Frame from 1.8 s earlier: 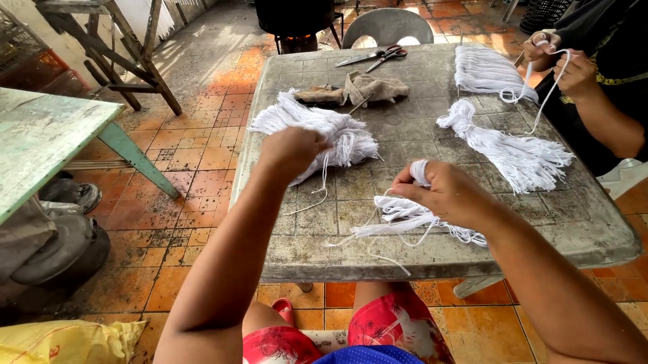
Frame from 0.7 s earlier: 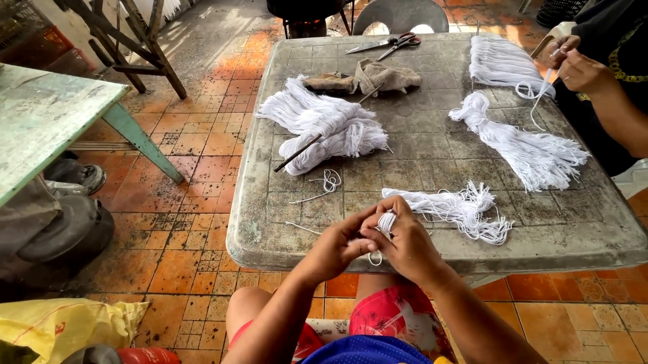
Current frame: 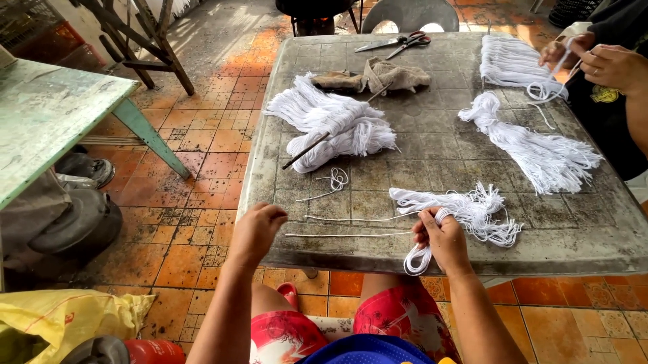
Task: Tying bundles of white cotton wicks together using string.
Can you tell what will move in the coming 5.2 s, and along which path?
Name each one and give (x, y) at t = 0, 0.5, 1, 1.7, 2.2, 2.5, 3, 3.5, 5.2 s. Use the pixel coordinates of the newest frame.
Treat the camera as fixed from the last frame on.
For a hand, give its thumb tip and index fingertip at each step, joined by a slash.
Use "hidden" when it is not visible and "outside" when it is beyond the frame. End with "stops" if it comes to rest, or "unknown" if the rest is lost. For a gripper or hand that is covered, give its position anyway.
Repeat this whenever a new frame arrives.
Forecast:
small bunch of knotted white wicks: (426, 241) (425, 241) (425, 240) (394, 271) (364, 268) (369, 264) (388, 244) (351, 254) hidden
single white cotton string: (364, 226) (352, 227) (357, 221) (313, 247) (304, 249) (350, 241) (355, 239) (332, 242) hidden
left hand: (286, 219)/(286, 217) (289, 224)/(288, 224) (285, 236)/(282, 235) (362, 260)/(364, 239) (364, 269)/(365, 267) (343, 242)/(343, 239) (351, 241)/(350, 242) (329, 243)/(328, 242) (289, 285)/(289, 283)
right hand: (423, 213)/(418, 219) (419, 216)/(415, 215) (439, 213)/(436, 199) (361, 257)/(373, 236) (351, 257)/(350, 265) (356, 252)/(355, 249) (360, 236)/(365, 230) (361, 229)/(354, 234) (328, 172)/(329, 166)

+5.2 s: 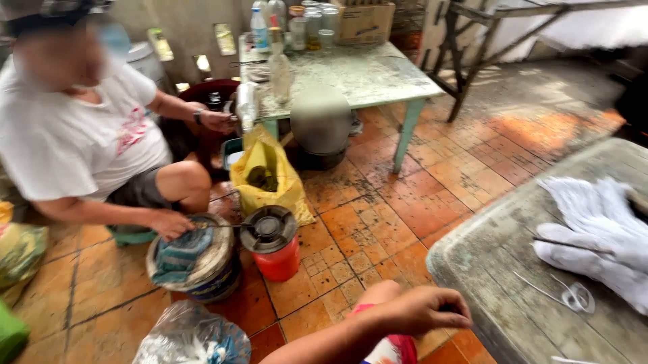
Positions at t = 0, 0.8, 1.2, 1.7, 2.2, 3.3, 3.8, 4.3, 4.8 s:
small bunch of knotted white wicks: hidden (598, 298) (575, 281) (557, 290) (604, 299) outside outside outside outside
single white cotton string: (573, 296) (548, 293) (537, 293) (538, 281) (538, 269) (622, 310) outside outside outside
left hand: (467, 324)/(465, 322) (521, 278)/(518, 273) (527, 280)/(517, 276) (527, 283)/(535, 288) (508, 251)/(509, 253) (502, 260)/(499, 263) (506, 344)/(528, 348) outside outside
right hand: (603, 286)/(613, 283) (569, 290)/(571, 283) (555, 280)/(555, 283) (535, 284)/(533, 278) (576, 281)/(576, 278) outside outside outside outside

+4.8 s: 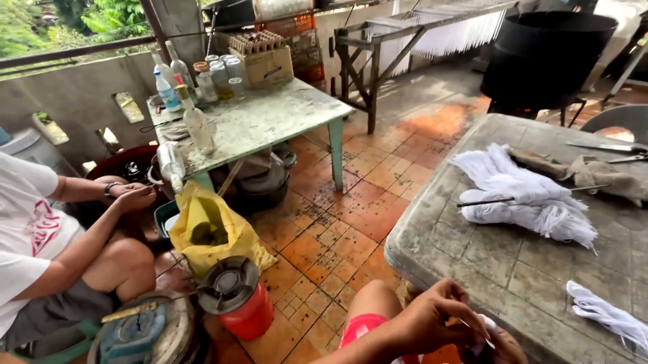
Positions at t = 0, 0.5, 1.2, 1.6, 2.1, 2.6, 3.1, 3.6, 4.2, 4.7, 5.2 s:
small bunch of knotted white wicks: (486, 326) (504, 331) (513, 318) (490, 322) (494, 327) outside (588, 316) (622, 325) (622, 334) (621, 336) (626, 338)
single white cotton string: (465, 310) (470, 304) (467, 295) (470, 297) hidden hidden hidden hidden hidden hidden hidden
thin bundle of loose white wicks: (611, 315) (611, 315) (611, 315) (611, 315) (611, 315) (611, 315) (611, 315) (611, 315) (611, 315) (611, 315) (647, 299)
left hand: (477, 337)/(480, 330) (470, 305)/(464, 302) (465, 297)/(460, 295) (459, 300)/(459, 294) (474, 329)/(467, 325) (430, 329)/(425, 328) (461, 304)/(458, 302) (504, 296)/(500, 290) (491, 271)/(491, 271) (488, 272)/(490, 269) (548, 295)/(547, 292)
right hand: (480, 324)/(464, 318) (479, 325)/(475, 322) (481, 301)/(479, 299) (502, 300)/(495, 303) (461, 331)/(479, 282) outside (552, 310)/(561, 303) (579, 329)/(586, 295) (583, 330)/(595, 327) (586, 330)/(595, 328) (593, 333)/(598, 326)

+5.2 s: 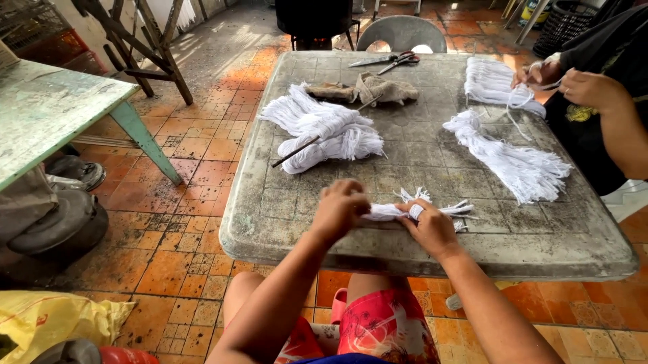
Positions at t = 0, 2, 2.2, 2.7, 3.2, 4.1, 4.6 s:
small bunch of knotted white wicks: (418, 211) (377, 201) (399, 191) (400, 240) (397, 243) (399, 245) (406, 214)
single white cotton string: hidden (334, 215) (344, 209) (355, 210) (352, 214) (336, 214) (328, 224)
thin bundle of loose white wicks: (393, 211) hidden hidden (446, 213) stops
left hand: (365, 210)/(364, 208) (304, 213)/(303, 222) (296, 210)/(293, 221) (263, 200)/(261, 199) (323, 229)/(320, 226) (271, 203)/(271, 212) (267, 212)/(267, 216)
right hand: (401, 219)/(403, 212) (360, 209)/(354, 211) (380, 193)/(376, 197) (396, 198)/(397, 200) (400, 200)/(396, 199) (386, 209)/(385, 208) (377, 216)/(382, 215)

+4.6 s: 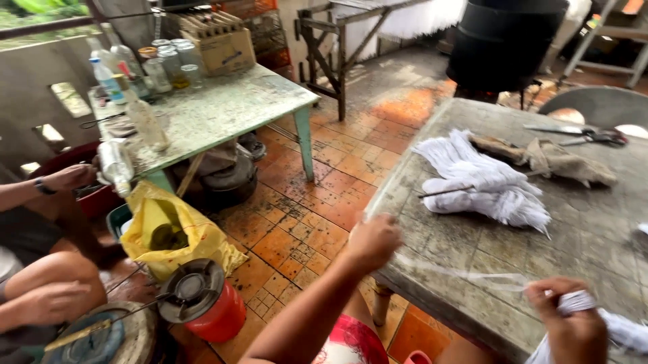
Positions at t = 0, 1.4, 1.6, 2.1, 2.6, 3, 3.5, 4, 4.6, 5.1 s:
small bunch of knotted white wicks: (570, 306) (480, 309) (493, 318) (486, 328) (474, 314) (459, 305) (462, 305) (497, 307) (627, 323) (569, 313)
single white cotton string: (466, 273) (400, 279) (467, 294) (463, 311) (448, 284) (451, 286) (461, 288) hidden hidden hidden
left hand: (411, 234)/(407, 238) (462, 311)/(463, 305) (463, 297)/(456, 292) (461, 313)/(455, 306) (446, 289)/(438, 290) (442, 288)/(436, 288) (443, 288)/(444, 286) (461, 320)/(457, 322) (437, 311)/(436, 313) (430, 277)/(431, 276)
right hand: (527, 291)/(534, 293) (466, 304)/(468, 301) (467, 304)/(467, 302) (471, 307)/(469, 304) (460, 293)/(453, 289) (471, 286)/(459, 291) (488, 284)/(477, 290) (471, 308)/(513, 248) (591, 323)/(612, 290) (509, 274)/(532, 248)

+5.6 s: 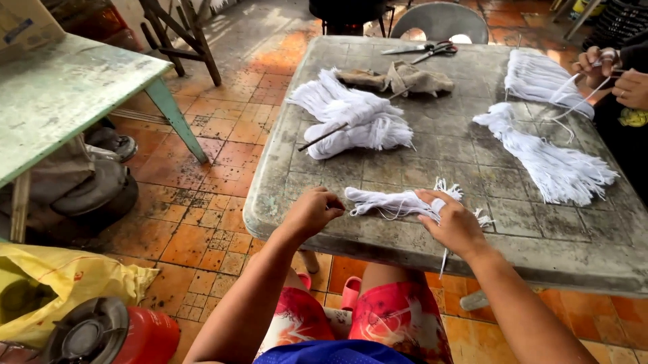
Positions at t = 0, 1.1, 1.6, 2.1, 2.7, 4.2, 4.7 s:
small bunch of knotted white wicks: (438, 210) (506, 206) (341, 202) (345, 214) (378, 208) (410, 239) (418, 236)
single white cotton string: hidden (223, 166) (293, 181) (294, 167) (340, 185) (344, 200) (344, 209)
left hand: (342, 209)/(342, 206) (221, 145)/(222, 152) (290, 150)/(292, 152) (258, 128)/(267, 132) (326, 178)/(335, 184) (293, 191)/(294, 199) (290, 207)/(289, 204)
right hand: (421, 220)/(417, 193) (476, 195)/(483, 153) (322, 184)/(315, 169) (316, 200)/(316, 192) (371, 167)/(369, 168) (405, 199)/(405, 203) (413, 201)/(413, 204)

